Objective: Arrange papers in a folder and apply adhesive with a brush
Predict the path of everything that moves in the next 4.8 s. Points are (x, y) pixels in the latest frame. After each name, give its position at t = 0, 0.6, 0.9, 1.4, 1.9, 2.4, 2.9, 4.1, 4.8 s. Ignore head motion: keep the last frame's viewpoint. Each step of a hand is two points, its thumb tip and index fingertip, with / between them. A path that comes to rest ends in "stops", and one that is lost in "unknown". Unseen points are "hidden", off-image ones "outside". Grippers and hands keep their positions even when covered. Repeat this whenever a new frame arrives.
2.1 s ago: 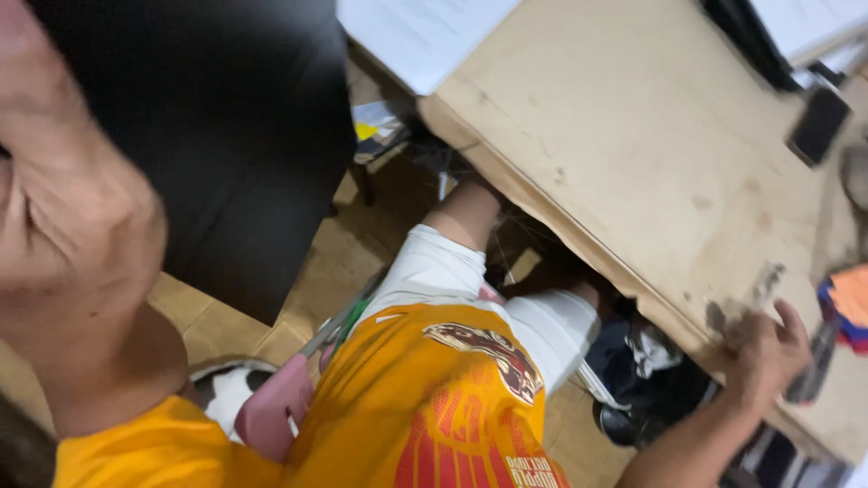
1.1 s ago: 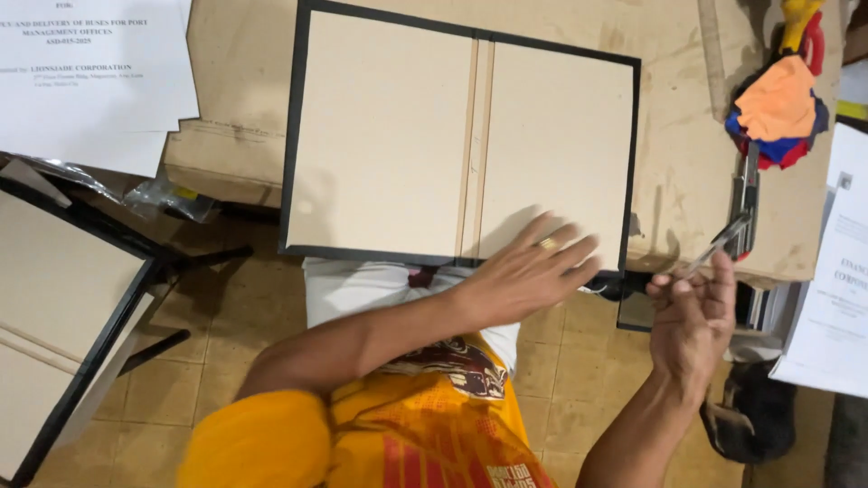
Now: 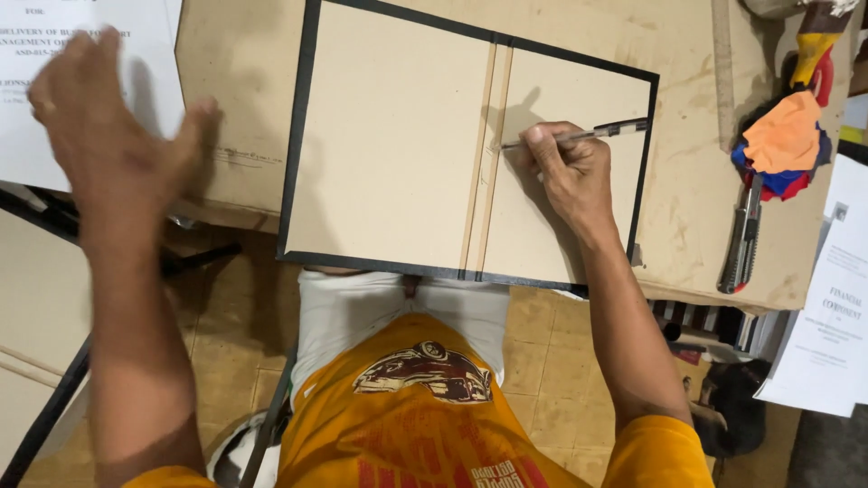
clear pen with black cap: (576, 136) (566, 148) (607, 140) (641, 218) (641, 219) (652, 220) (631, 237) (608, 249) (634, 253)
white Technical Component title sheet: (61, 47) (61, 47) (61, 47) (61, 47) (61, 47) (33, 31) outside outside (91, 35)
left hand: (203, 99)/(117, 38) (182, 71)/(111, 35) (197, 83)/(94, 25) (196, 155)/(123, 38) (148, 139)/(123, 60) (120, 161)/(119, 137) (127, 425)/(96, 444) (59, 168)/(79, 140) outside
right hand: (531, 128)/(519, 148) (515, 154)/(514, 178) (545, 156)/(549, 178) (634, 191)/(614, 205) (639, 190)/(616, 210) (702, 236)/(692, 199) (670, 224)/(650, 231) (644, 226)/(610, 240) (655, 232)/(628, 242)

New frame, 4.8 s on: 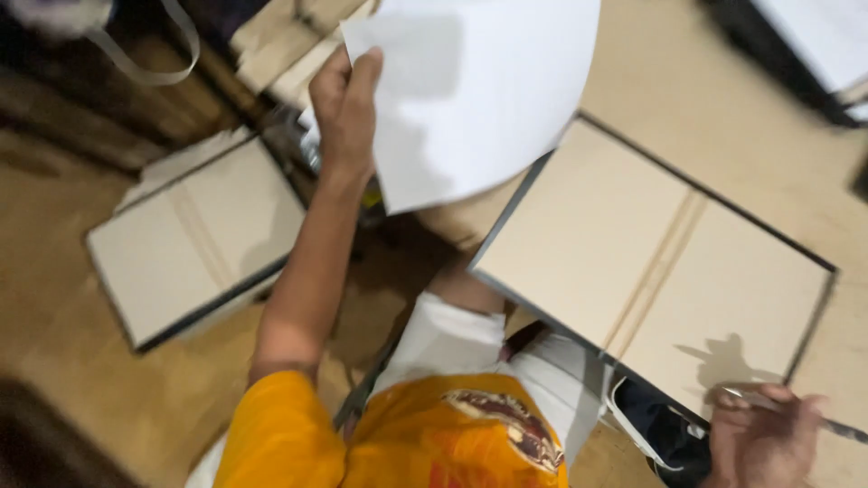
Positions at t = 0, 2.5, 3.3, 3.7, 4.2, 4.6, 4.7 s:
clear pen with black cap: (793, 412) outside (849, 407) stops
white Technical Component title sheet: (475, 88) hidden (535, 217) (535, 223) (650, 221) (660, 146) (608, 119)
right hand: (820, 404)/(784, 401) (820, 384)/(802, 406) (675, 344)/(676, 334) (499, 347)/(534, 293) (697, 333)/(722, 324) (624, 219)/(633, 206) (579, 195)/(589, 186)

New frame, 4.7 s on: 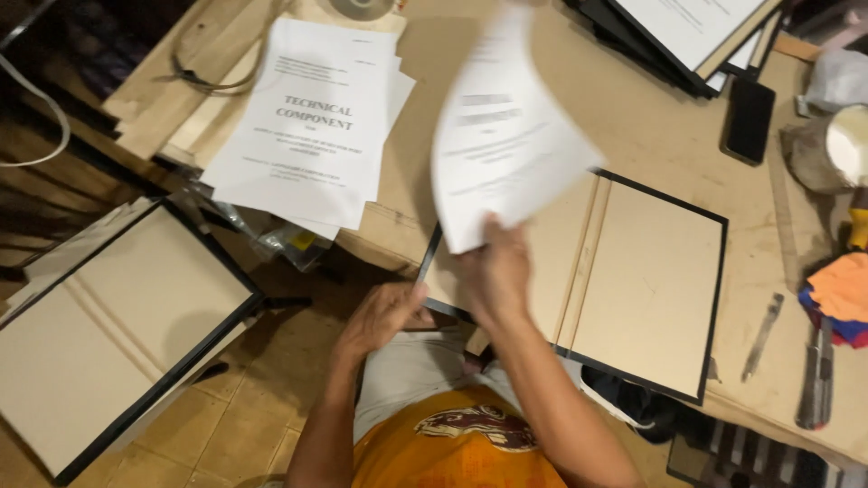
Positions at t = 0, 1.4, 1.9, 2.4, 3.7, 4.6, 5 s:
black hardcover folder with beige lining: (580, 264) (640, 287) (591, 288) (588, 287) (609, 261) (592, 283) (595, 253)
white Technical Component title sheet: (505, 133) (362, 124) stops
left hand: (426, 289)/(428, 320) (656, 428)/(706, 363) (603, 387)/(647, 360) (596, 416)/(621, 351) (531, 245)/(523, 205) (527, 241)/(530, 204) (508, 219)/(498, 191)
right hand: (495, 208)/(504, 195) (649, 403)/(640, 401) (646, 380)/(649, 353) (643, 377)/(653, 350) (703, 347)/(694, 347) (669, 374)/(661, 372) (704, 352)/(712, 342)

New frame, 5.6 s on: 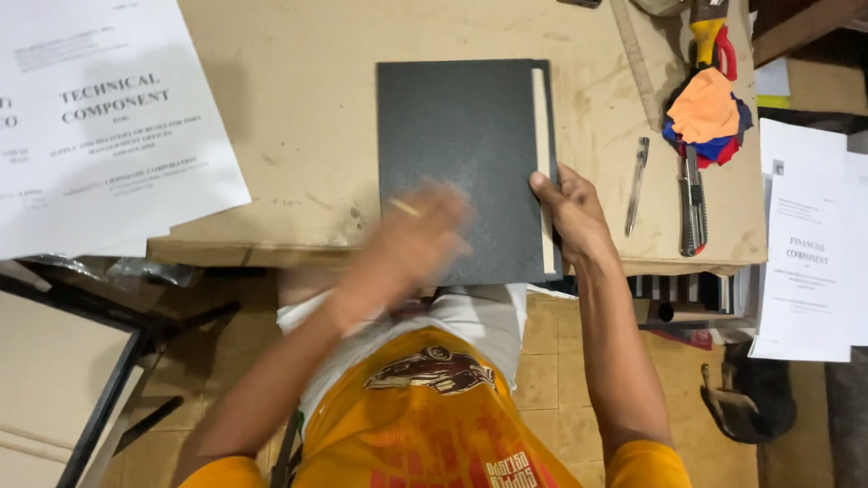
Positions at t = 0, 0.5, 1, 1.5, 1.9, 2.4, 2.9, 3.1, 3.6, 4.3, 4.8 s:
black hardcover folder with beige lining: (468, 172) (441, 155) (442, 166) (444, 157) (444, 157) (444, 157) (444, 157) (444, 157) (444, 157) (428, 161) (438, 161)
white Technical Component title sheet: (115, 103) (115, 103) (115, 103) (106, 110) (111, 98) (439, 163) (433, 151) stops
left hand: (468, 254)/(477, 209) (381, 220)/(375, 151) (373, 228)/(357, 156) (164, 229)/(190, 160) (170, 193)/(172, 173) (462, 272)/(467, 243) (376, 132)/(366, 88) (375, 137)/(364, 92) (373, 143)/(363, 95) (370, 153)/(365, 97) (372, 152)/(365, 96)
right hand: (532, 176)/(527, 162) (548, 154)/(549, 165) (493, 201)/(500, 190) (493, 198)/(499, 188) (493, 201)/(501, 190) (489, 194)/(493, 182) (489, 178)/(515, 160) (489, 179)/(510, 160) (492, 175)/(510, 156) (496, 165)/(505, 155) (495, 165)/(505, 155)

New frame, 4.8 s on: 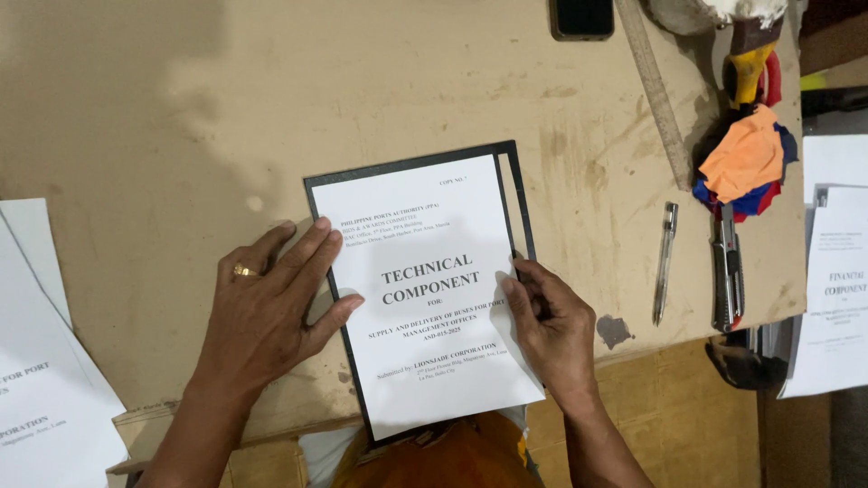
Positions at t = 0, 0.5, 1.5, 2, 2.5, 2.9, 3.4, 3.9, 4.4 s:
white Technical Component title sheet: (430, 286) (427, 288) (431, 293) (432, 279) (440, 282) (434, 282) (433, 284) (434, 268) (438, 287)
left hand: (357, 297)/(336, 238) (359, 300)/(332, 243) (381, 375)/(334, 232) unknown
right hand: (506, 289)/(515, 262) (508, 291)/(520, 262) (509, 307)/(519, 266) (511, 320)/(524, 281) (519, 315)/(532, 280) (517, 321)/(526, 294) (515, 321)/(526, 294) (523, 332)/(526, 319) (410, 245)/(408, 187)

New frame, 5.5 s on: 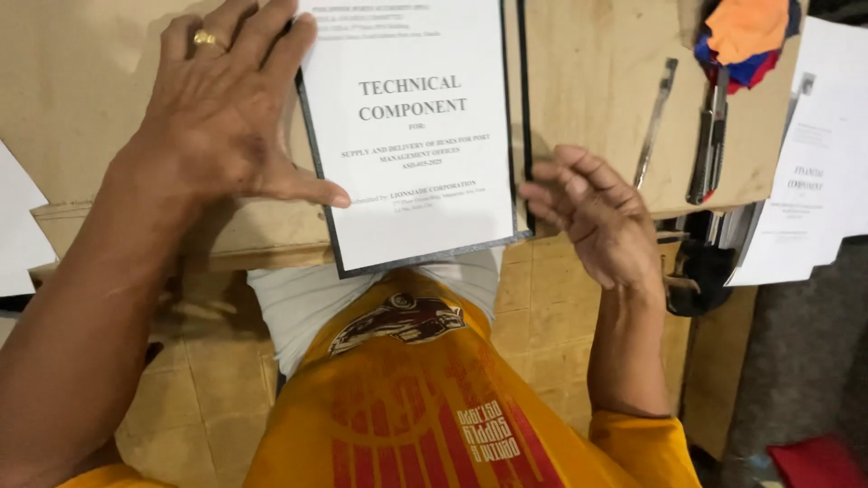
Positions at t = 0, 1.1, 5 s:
left hand: (342, 212)/(312, 18) (326, 215)/(303, 13) (344, 205)/(323, 59)
right hand: (572, 182)/(559, 152) (558, 206)/(538, 179) (501, 215)/(522, 173)

